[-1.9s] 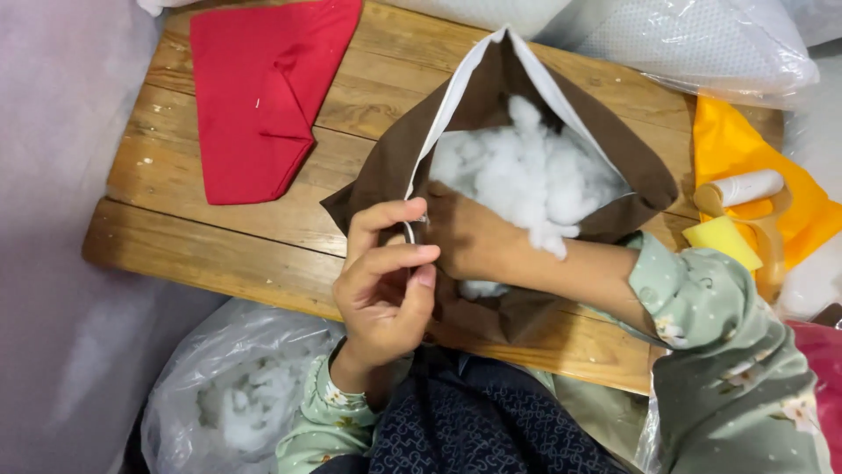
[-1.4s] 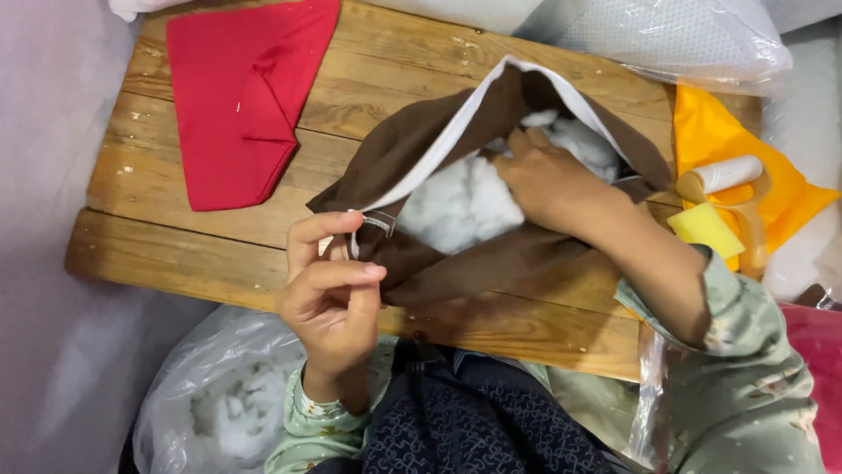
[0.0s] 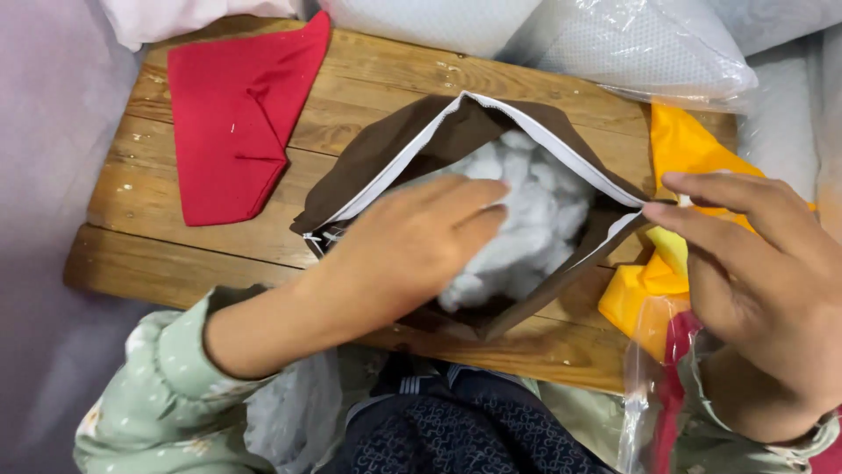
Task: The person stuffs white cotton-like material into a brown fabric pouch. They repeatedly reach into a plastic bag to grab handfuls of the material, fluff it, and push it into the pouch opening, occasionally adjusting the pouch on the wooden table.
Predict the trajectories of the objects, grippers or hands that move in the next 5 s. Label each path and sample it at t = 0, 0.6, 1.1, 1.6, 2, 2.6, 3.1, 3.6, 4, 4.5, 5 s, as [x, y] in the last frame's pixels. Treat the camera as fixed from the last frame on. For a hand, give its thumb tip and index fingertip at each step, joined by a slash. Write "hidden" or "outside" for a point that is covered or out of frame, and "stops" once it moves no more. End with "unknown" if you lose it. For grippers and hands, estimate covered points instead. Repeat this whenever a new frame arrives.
handful of white stuffing: hidden hidden hidden hidden hidden hidden [259, 403] [231, 408] [136, 465] [180, 441] [272, 369]
left hand: [482, 234]/[498, 217] [408, 222]/[439, 180] [409, 345]/[405, 266] [389, 302]/[376, 294] [337, 356]/[318, 338] [284, 421]/[280, 412] [255, 433]/[217, 405] [224, 427]/[209, 395] outside outside/[166, 431] [247, 417]/[218, 392]
right hand: [702, 214]/[649, 216] [498, 279]/[478, 246] [459, 259]/[444, 219] [504, 291]/[480, 259] [529, 337]/[520, 306] [259, 412]/[250, 410] [292, 400]/[285, 396] [234, 406]/[242, 405] [159, 432]/[179, 426] [194, 473]/[207, 455] [316, 420]/[327, 408]

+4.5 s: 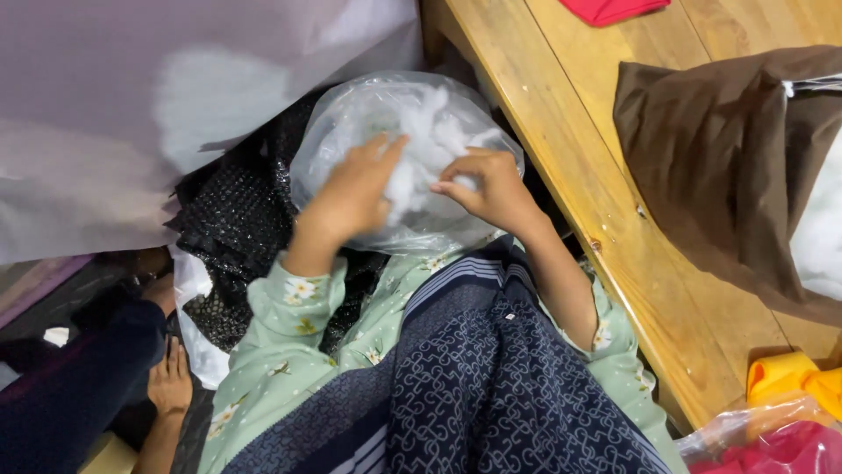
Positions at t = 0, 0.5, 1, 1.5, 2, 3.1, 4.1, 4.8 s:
brown zippered fabric pouch: [763, 184] [763, 184] [763, 184] [763, 184] [763, 184] [763, 184] [801, 215] [800, 220]
handful of white stuffing: [428, 155] [651, 174] outside outside outside outside outside hidden
left hand: [390, 208]/[414, 138] [410, 185]/[407, 146] outside outside outside outside outside outside
right hand: [429, 190]/[442, 186] [651, 245]/[659, 245] outside outside outside outside outside outside

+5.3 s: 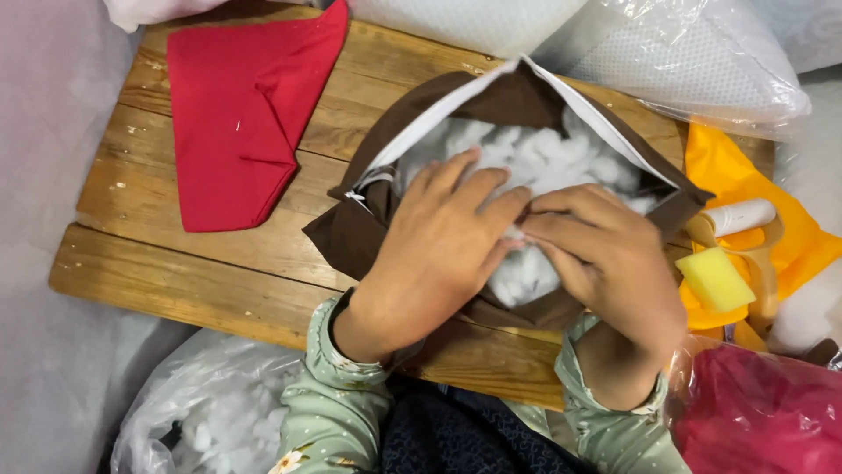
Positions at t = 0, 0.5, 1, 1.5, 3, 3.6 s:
brown zippered fabric pouch: [513, 198] [512, 215] [497, 221] [501, 221] [498, 213] [461, 206]
left hand: [508, 236]/[509, 196] [440, 236]/[469, 197] [470, 237]/[499, 196] [479, 235]/[481, 228] [442, 259]/[463, 186] [430, 147]/[431, 115]
right hand: [529, 229]/[524, 233] [544, 233]/[529, 206] [481, 255]/[483, 237] [518, 261]/[502, 212] [572, 239]/[562, 217] [486, 295]/[433, 269]

